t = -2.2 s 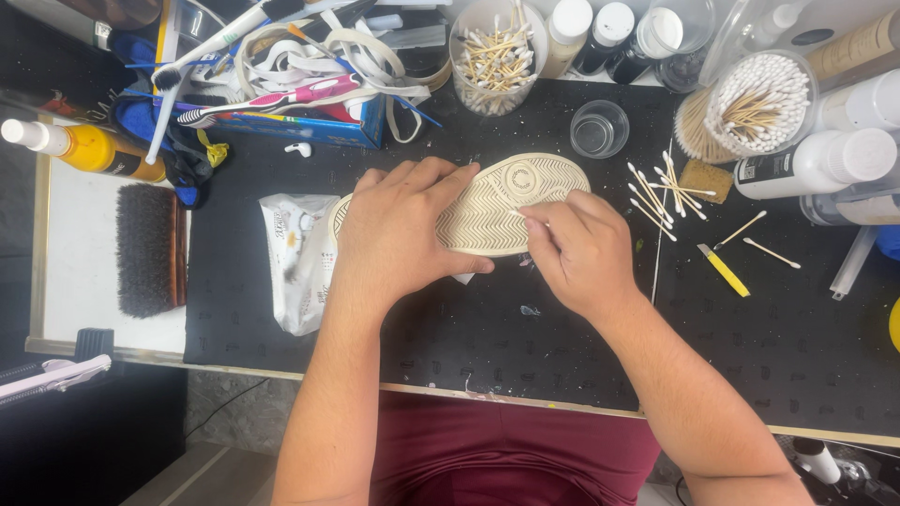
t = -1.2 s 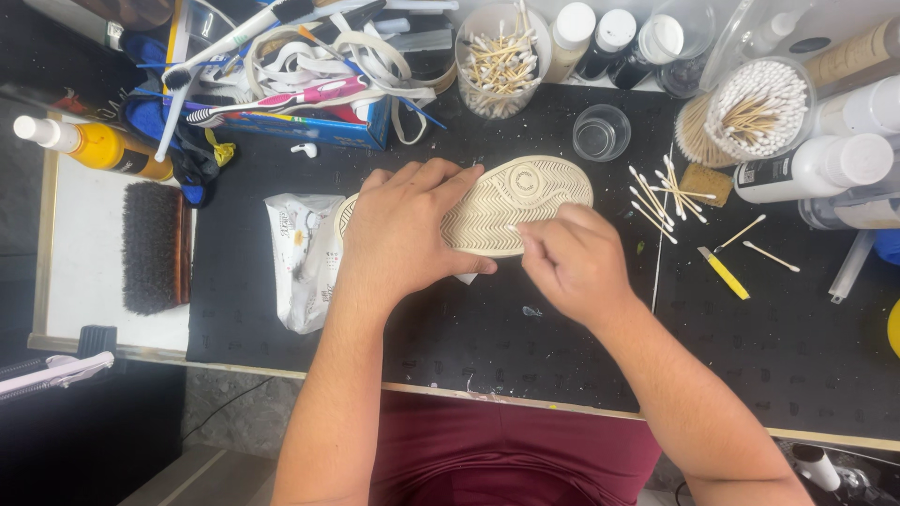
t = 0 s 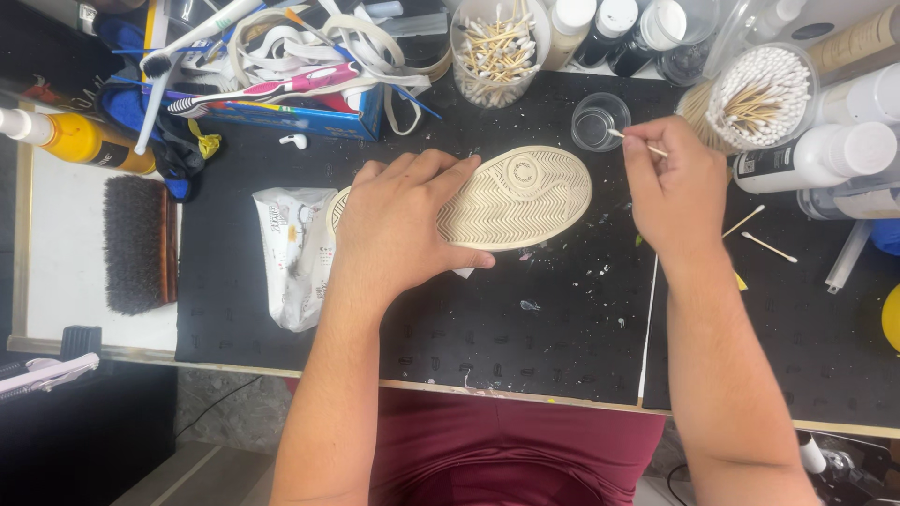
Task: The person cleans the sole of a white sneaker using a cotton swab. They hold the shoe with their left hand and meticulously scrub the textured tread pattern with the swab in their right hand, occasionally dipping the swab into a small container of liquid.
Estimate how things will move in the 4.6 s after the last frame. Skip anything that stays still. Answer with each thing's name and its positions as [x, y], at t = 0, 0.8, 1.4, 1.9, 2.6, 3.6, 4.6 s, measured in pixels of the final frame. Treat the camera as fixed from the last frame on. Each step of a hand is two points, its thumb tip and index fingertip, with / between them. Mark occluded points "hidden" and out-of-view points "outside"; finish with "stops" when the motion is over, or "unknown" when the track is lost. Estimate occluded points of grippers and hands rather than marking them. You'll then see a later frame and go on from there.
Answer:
wooden cotton swab: [638, 143] [580, 184] [542, 211] [541, 209] [537, 225] stops
right hand: [630, 140]/[630, 140] [566, 187]/[561, 179] [523, 211]/[524, 204] [521, 210]/[523, 201] [519, 220]/[523, 216] stops

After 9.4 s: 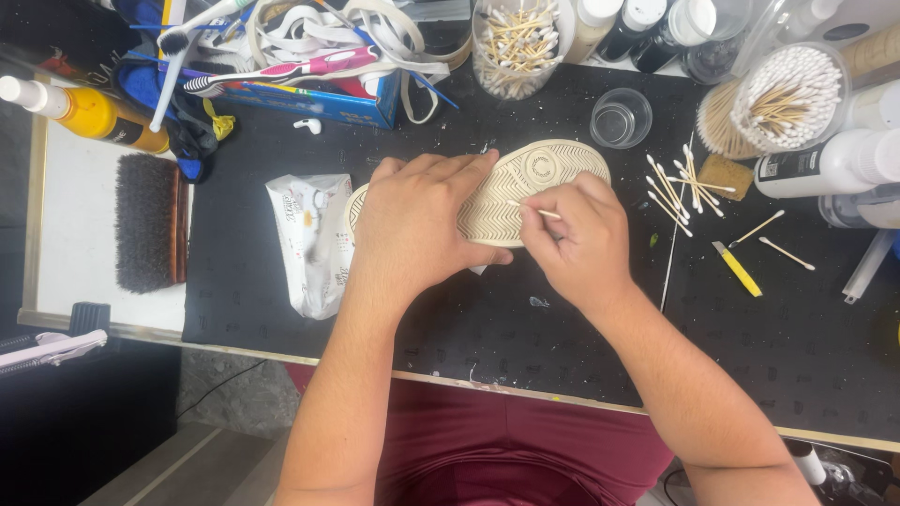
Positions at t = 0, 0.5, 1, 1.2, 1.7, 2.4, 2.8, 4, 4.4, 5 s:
white sneaker: [481, 197] [478, 201] [482, 202] [482, 201] [479, 202] [482, 203] [478, 216] [476, 222] [478, 221] [468, 227]
wooden cotton swab: [544, 212] [545, 213] [663, 129] [645, 132] [542, 219] [535, 226] [537, 225] [614, 187] [634, 184] [543, 130]
left hand: [500, 265]/[488, 153] [499, 267]/[486, 152] [502, 267]/[491, 153] [501, 269]/[491, 153] [500, 269]/[487, 155] [499, 269]/[492, 158] [461, 272]/[352, 166] [457, 284]/[381, 195] [453, 289]/[383, 196] [370, 273]/[397, 204]
right hand: [525, 217]/[529, 215] [551, 221]/[530, 210] [652, 129]/[665, 125] [633, 132]/[639, 130] [542, 224]/[560, 219] [528, 230]/[522, 215] [520, 224]/[524, 217] [602, 187]/[598, 183] [624, 188]/[634, 172] [684, 206]/[692, 195]

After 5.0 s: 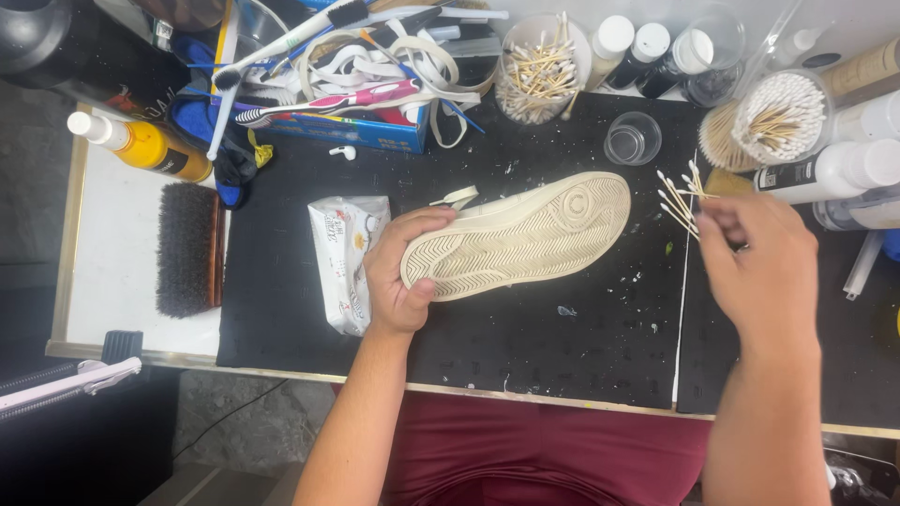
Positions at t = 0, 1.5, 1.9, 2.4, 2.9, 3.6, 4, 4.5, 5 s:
wooden cotton swab: hidden [709, 229] [672, 199] [652, 129] [486, 242] [468, 255] [458, 268] [459, 265] [664, 145]
left hand: [431, 280]/[441, 219] [409, 267]/[445, 217] [398, 269]/[445, 220] [395, 267]/[444, 215] [379, 260]/[439, 212] stops
right hand: [698, 218]/[704, 208] [722, 227]/[724, 208] [658, 202]/[664, 188] [635, 142]/[642, 135] [477, 250]/[481, 236] [466, 261]/[460, 253] [458, 273]/[451, 267] [456, 266]/[454, 263] [657, 137]/[660, 142]

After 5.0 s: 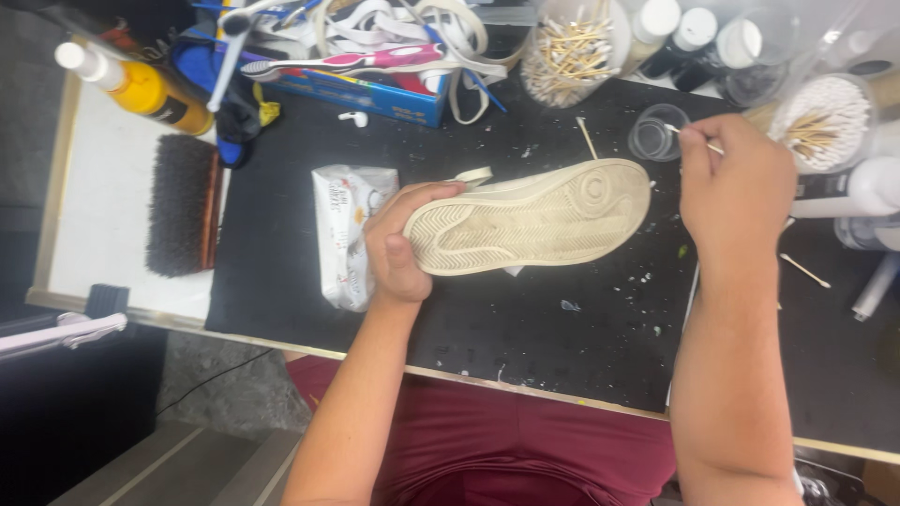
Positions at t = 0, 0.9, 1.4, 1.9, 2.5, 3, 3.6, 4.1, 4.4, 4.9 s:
wooden cotton swab: [695, 139] [472, 242] [469, 244] [467, 242] [468, 247] [469, 250] [468, 261] [467, 257] [471, 251] [468, 260]
right hand: [689, 131]/[691, 136] [467, 249]/[471, 238] [462, 249]/[463, 239] [461, 248]/[459, 240] [462, 252]/[460, 247] stops

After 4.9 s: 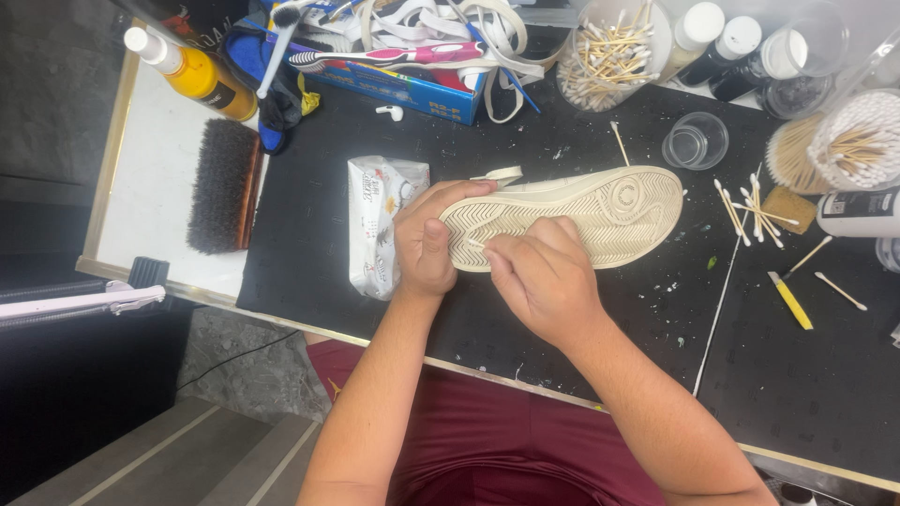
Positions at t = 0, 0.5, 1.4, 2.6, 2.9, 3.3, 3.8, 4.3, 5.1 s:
wooden cotton swab: [499, 256] [507, 240] [724, 150] [516, 229] [514, 227] [511, 232] [500, 245] stops
right hand: [492, 252]/[491, 244] [500, 241]/[502, 233] [710, 151]/[721, 158] [502, 233]/[506, 224] [500, 233]/[507, 225] [499, 236]/[503, 229] [492, 244]/[493, 239] stops

